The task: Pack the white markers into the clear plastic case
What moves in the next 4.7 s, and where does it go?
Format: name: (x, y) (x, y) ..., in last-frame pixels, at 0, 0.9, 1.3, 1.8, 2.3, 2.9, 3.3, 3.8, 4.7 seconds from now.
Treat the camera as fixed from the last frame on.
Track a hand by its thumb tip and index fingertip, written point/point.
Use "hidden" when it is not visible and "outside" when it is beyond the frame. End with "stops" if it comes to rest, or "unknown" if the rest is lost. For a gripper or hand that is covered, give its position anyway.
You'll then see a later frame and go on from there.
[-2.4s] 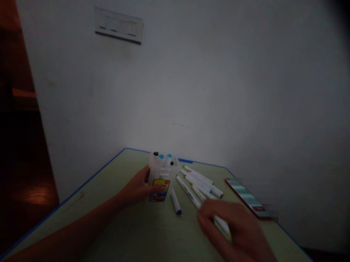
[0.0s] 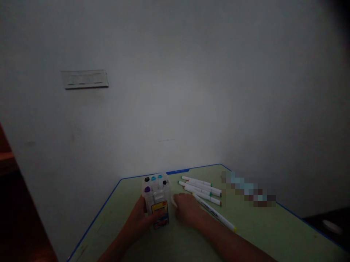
clear plastic marker case: (157, 202) (156, 205) (156, 207) (155, 210) (151, 210) (158, 206) (156, 203) (156, 201) (158, 198)
white marker with purple caps: (149, 200) (148, 200) (148, 201) (148, 199) (147, 199) (148, 197) (147, 198) (149, 196) (153, 192)
white marker with purple caps: (174, 204) (155, 165) (150, 173) (149, 178) (149, 179) (150, 181) (153, 189) (153, 190) (155, 188)
white marker with gray caps: (203, 195) (203, 195) (203, 195) (203, 195) (203, 195) (203, 195) (203, 195) (203, 195) (193, 192)
right hand: (180, 211)/(176, 205) (155, 171)/(157, 144) (150, 176)/(148, 153) (147, 182)/(147, 177) (148, 187)/(150, 187) (148, 185)/(148, 183) (159, 173)/(154, 173) (194, 187)/(192, 187) (195, 193)/(193, 189)

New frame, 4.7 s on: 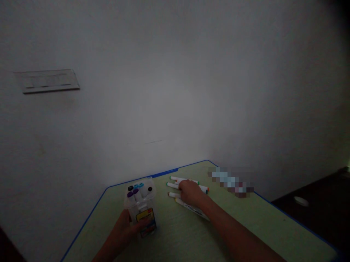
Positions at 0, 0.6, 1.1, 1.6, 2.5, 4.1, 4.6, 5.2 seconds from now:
white marker with purple caps: (138, 198) (157, 196) (157, 196) (157, 195) hidden hidden hidden (154, 195)
white marker with yellow caps: (191, 208) (191, 208) (191, 208) (191, 208) (195, 223) (198, 228) stops
right hand: (182, 194)/(180, 191) (179, 198)/(181, 195) (178, 199)/(180, 198) (179, 200)/(180, 200) (175, 206)/(178, 202) stops

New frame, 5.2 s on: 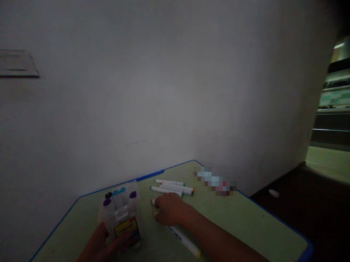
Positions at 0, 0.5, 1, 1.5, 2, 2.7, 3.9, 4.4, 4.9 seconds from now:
left hand: (128, 228)/(129, 220) (127, 232)/(126, 220) (130, 233)/(129, 221) (129, 233)/(129, 222) (132, 238)/(131, 221) (126, 241)/(130, 220) (124, 231)/(126, 210) (118, 228)/(126, 210) (121, 228)/(125, 210)
right hand: (158, 217)/(159, 210) (148, 219)/(149, 220) (144, 226)/(150, 230) (146, 212)/(142, 211) (146, 222)/(139, 211) (138, 238)/(135, 219) (141, 248)/(136, 213) stops

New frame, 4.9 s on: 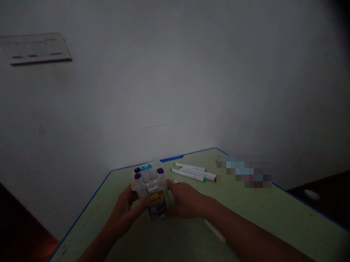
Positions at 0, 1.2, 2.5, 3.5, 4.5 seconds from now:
left hand: (149, 198)/(151, 183) (150, 196)/(152, 184) (154, 205)/(153, 194) stops

